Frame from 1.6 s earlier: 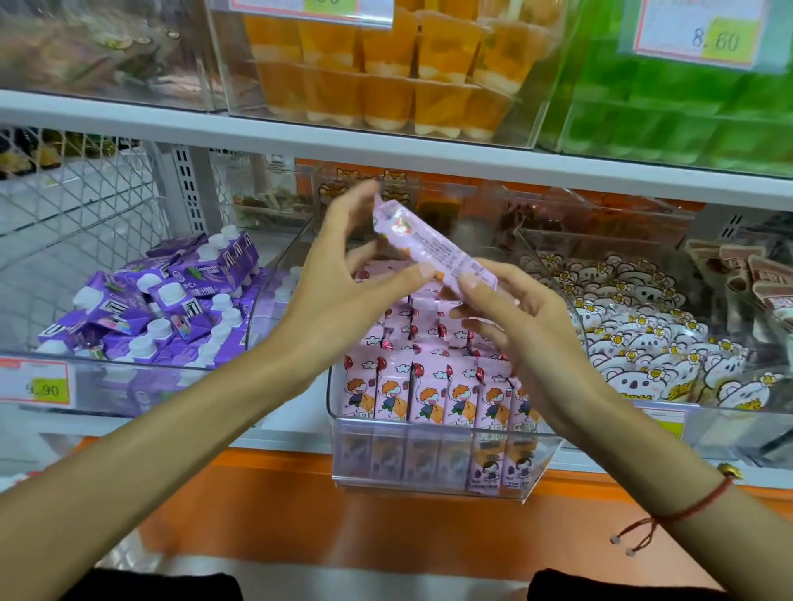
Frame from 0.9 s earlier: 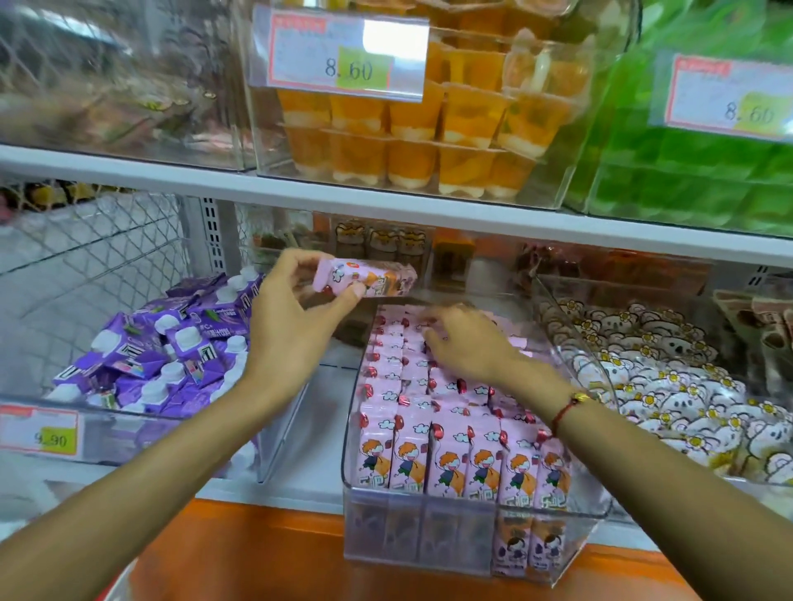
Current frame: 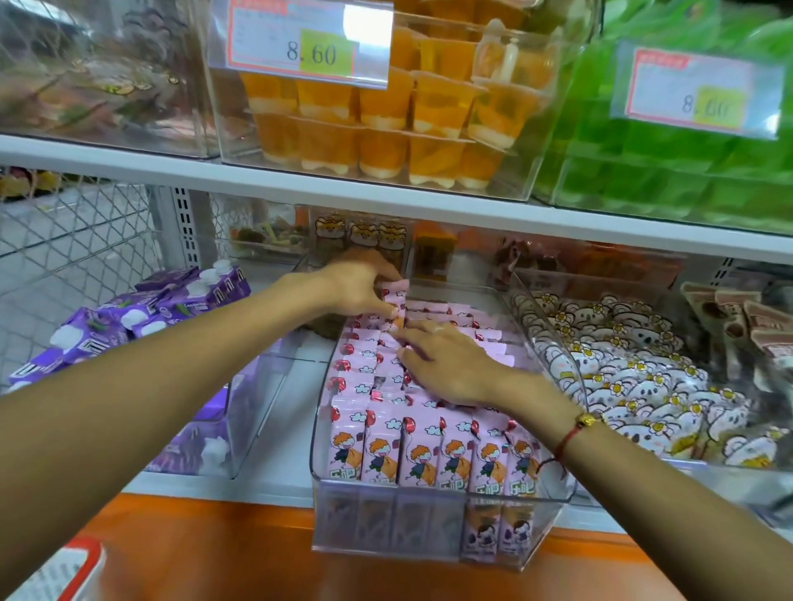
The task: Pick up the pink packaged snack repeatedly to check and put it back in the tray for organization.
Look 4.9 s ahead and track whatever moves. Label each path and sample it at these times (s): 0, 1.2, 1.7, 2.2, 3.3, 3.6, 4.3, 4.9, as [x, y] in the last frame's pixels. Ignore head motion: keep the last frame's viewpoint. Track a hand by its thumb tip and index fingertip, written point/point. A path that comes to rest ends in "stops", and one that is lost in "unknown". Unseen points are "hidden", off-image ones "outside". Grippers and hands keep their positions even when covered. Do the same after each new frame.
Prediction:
pink cartoon snack pack: hidden [336, 295] [407, 357] [424, 337] [439, 360] [444, 363] [420, 316] [413, 299]
left hand: [401, 310]/[402, 275] [306, 249]/[306, 244] [366, 311]/[370, 272] [429, 377]/[422, 314] [437, 343]/[438, 342] [439, 346]/[447, 355] [423, 356]/[407, 304] [387, 323]/[386, 258]
right hand: [396, 345]/[388, 327] [417, 390]/[411, 346] [407, 346]/[394, 326] [426, 333]/[417, 336] [448, 321]/[443, 315] [449, 323]/[444, 319] [424, 359]/[444, 285] [466, 295]/[448, 281]

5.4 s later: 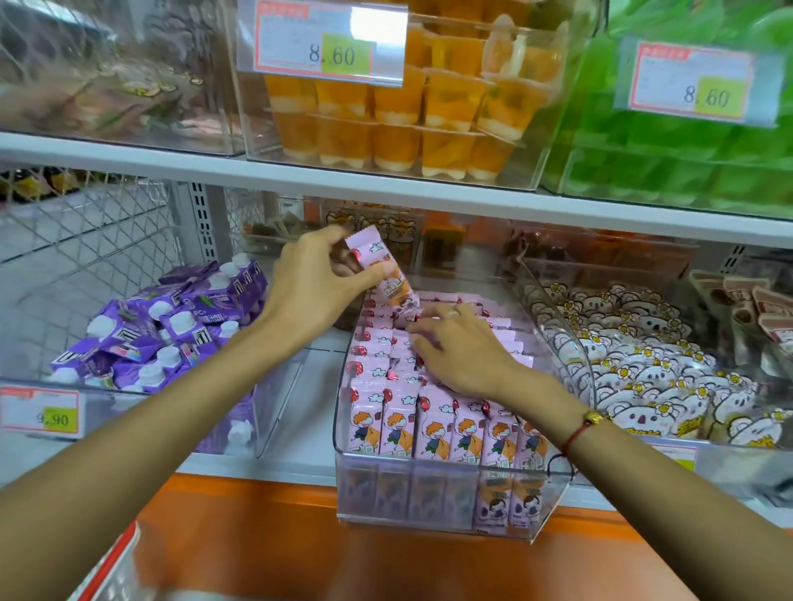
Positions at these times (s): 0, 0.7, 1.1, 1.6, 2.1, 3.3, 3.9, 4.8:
pink cartoon snack pack: [383, 269] [404, 323] hidden hidden hidden hidden hidden hidden
pink cartoon snack pack: hidden hidden hidden [401, 297] [460, 312] [448, 306] [453, 328] [428, 310]
left hand: [394, 263]/[369, 261] [416, 325]/[409, 307] [410, 338]/[410, 329] [392, 255]/[397, 251] [425, 326]/[418, 282] [442, 310]/[450, 285] [434, 342]/[456, 300] [412, 296]/[407, 268]
right hand: [414, 330]/[405, 323] [424, 349]/[416, 324] [435, 368]/[430, 334] [437, 355]/[437, 317] [450, 318]/[445, 306] [463, 311]/[456, 291] [441, 352]/[452, 318] [437, 344]/[438, 297]

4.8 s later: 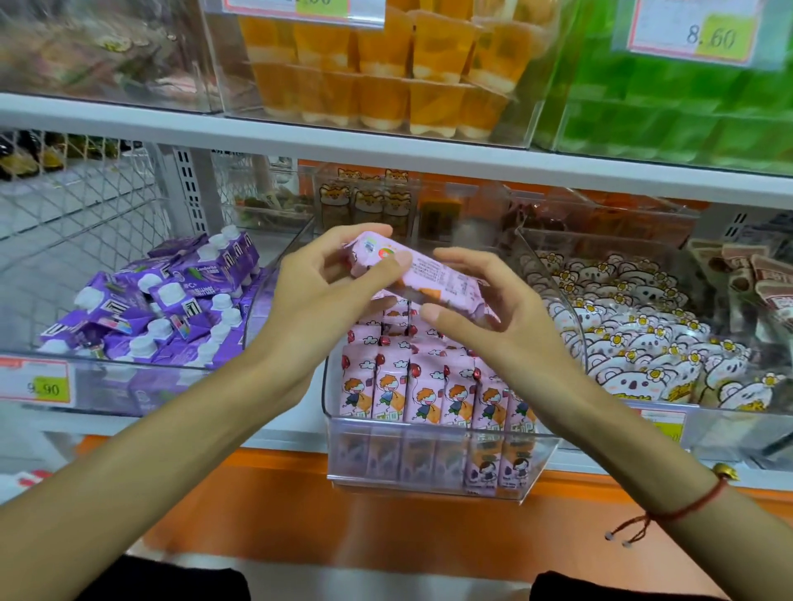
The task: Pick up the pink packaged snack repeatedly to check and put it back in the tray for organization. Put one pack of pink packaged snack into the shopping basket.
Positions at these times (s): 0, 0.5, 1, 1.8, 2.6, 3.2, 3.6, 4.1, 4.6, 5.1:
pink cartoon snack pack: [418, 274] [433, 277] [354, 234] [382, 269] [396, 317] hidden hidden hidden hidden hidden
pink cartoon snack pack: hidden hidden hidden hidden hidden [398, 334] [409, 259] [433, 304] [444, 297] [305, 238]
left hand: [401, 260]/[397, 231] [423, 253]/[403, 266] [349, 233]/[339, 188] [387, 257]/[385, 222] [411, 299]/[407, 295] [412, 329]/[401, 323] [413, 222]/[412, 218] [428, 279]/[433, 247] [460, 319]/[457, 254] [315, 272]/[310, 227]
right hand: [426, 308]/[428, 261] [462, 264]/[452, 286] [427, 299]/[412, 287] [390, 336]/[383, 330] [388, 409]/[380, 328] [411, 370]/[420, 313] [429, 313]/[429, 273] [434, 322]/[429, 281] [446, 328]/[440, 274] [357, 245]/[347, 238]

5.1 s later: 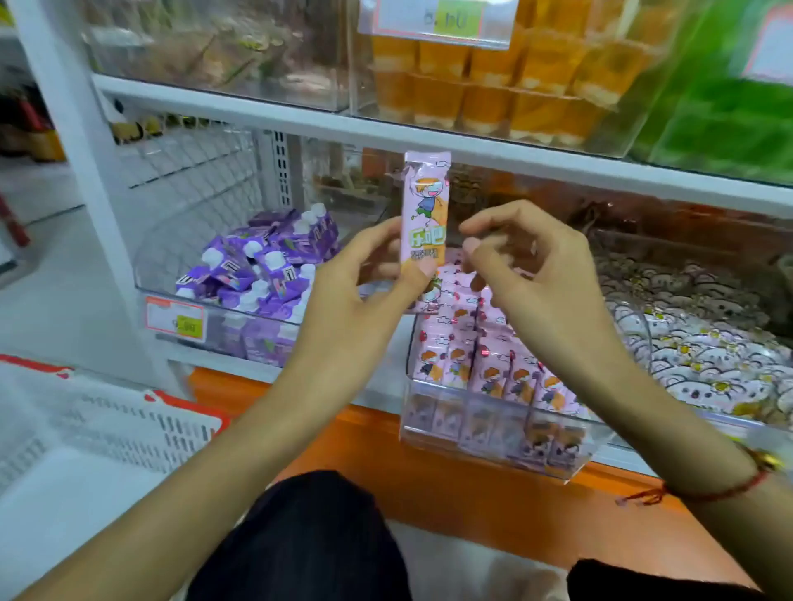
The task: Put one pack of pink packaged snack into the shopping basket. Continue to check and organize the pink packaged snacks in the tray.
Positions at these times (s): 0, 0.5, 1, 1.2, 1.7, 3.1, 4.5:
pink cartoon snack pack: [425, 229] [37, 456] [146, 553] [161, 561] hidden hidden hidden
pink cartoon snack pack: hidden hidden hidden hidden hidden [464, 329] [534, 301]
left hand: [431, 258]/[427, 220] [45, 461]/[56, 435] [149, 559]/[141, 556] [154, 577]/[149, 568] [187, 407]/[200, 401] [433, 311]/[429, 275] [526, 299]/[535, 277]
right hand: [466, 239]/[459, 232] [131, 512]/[125, 483] [174, 558]/[158, 518] [186, 562]/[161, 519] [263, 513]/[270, 499] [446, 345]/[473, 319] [573, 268]/[554, 277]

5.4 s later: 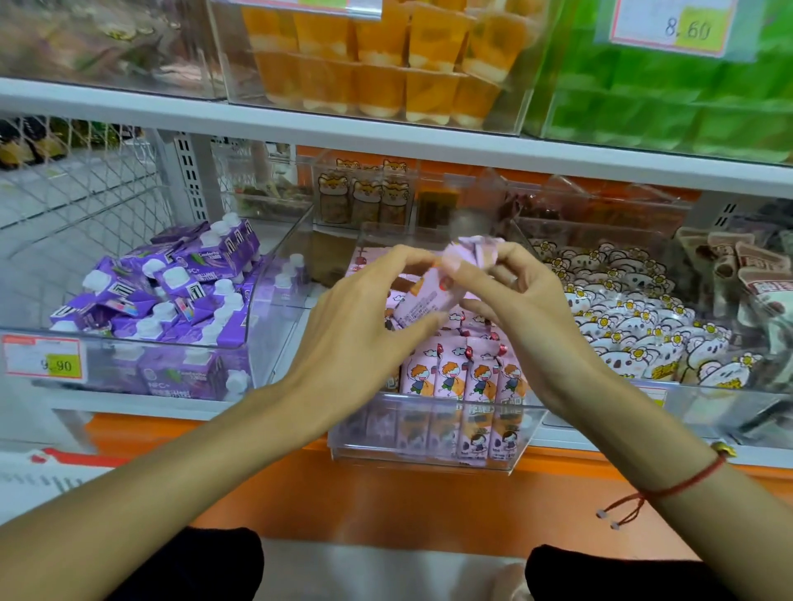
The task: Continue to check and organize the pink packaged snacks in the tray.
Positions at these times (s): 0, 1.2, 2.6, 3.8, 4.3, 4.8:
pink cartoon snack pack: [444, 283] [440, 278] [305, 241] [371, 235] [402, 277] [392, 312]
left hand: [452, 312]/[448, 260] [432, 305]/[435, 255] [305, 252]/[295, 227] [382, 245]/[381, 202] [412, 280]/[407, 264] [398, 327]/[403, 294]
right hand: [446, 263]/[450, 256] [431, 269]/[454, 258] [333, 359]/[388, 334] [373, 372]/[366, 334] [386, 375]/[373, 332] [386, 379]/[382, 329]

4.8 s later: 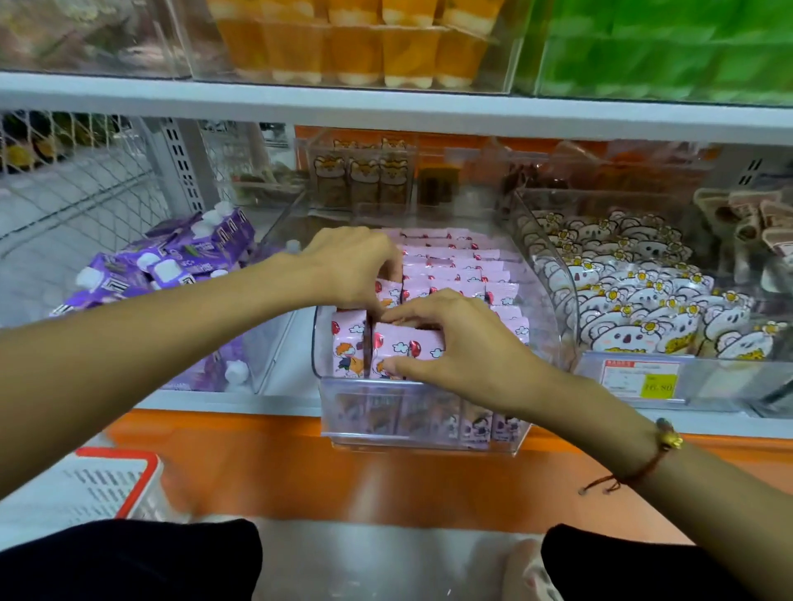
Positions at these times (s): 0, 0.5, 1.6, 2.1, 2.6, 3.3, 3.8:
pink cartoon snack pack: [389, 363] [397, 311] [451, 267] [447, 279] [451, 271] [407, 244] [411, 240]
left hand: [394, 310]/[398, 276] [378, 200]/[394, 200] [457, 296]/[445, 241] [444, 270]/[464, 284] [431, 300]/[440, 246] [420, 250]/[371, 180] [393, 258]/[398, 193]
right hand: [379, 365]/[374, 313] [388, 285]/[389, 250] [461, 245]/[460, 245] [452, 257]/[445, 262] [439, 306]/[450, 250] [439, 277]/[436, 235] [455, 250]/[436, 249]

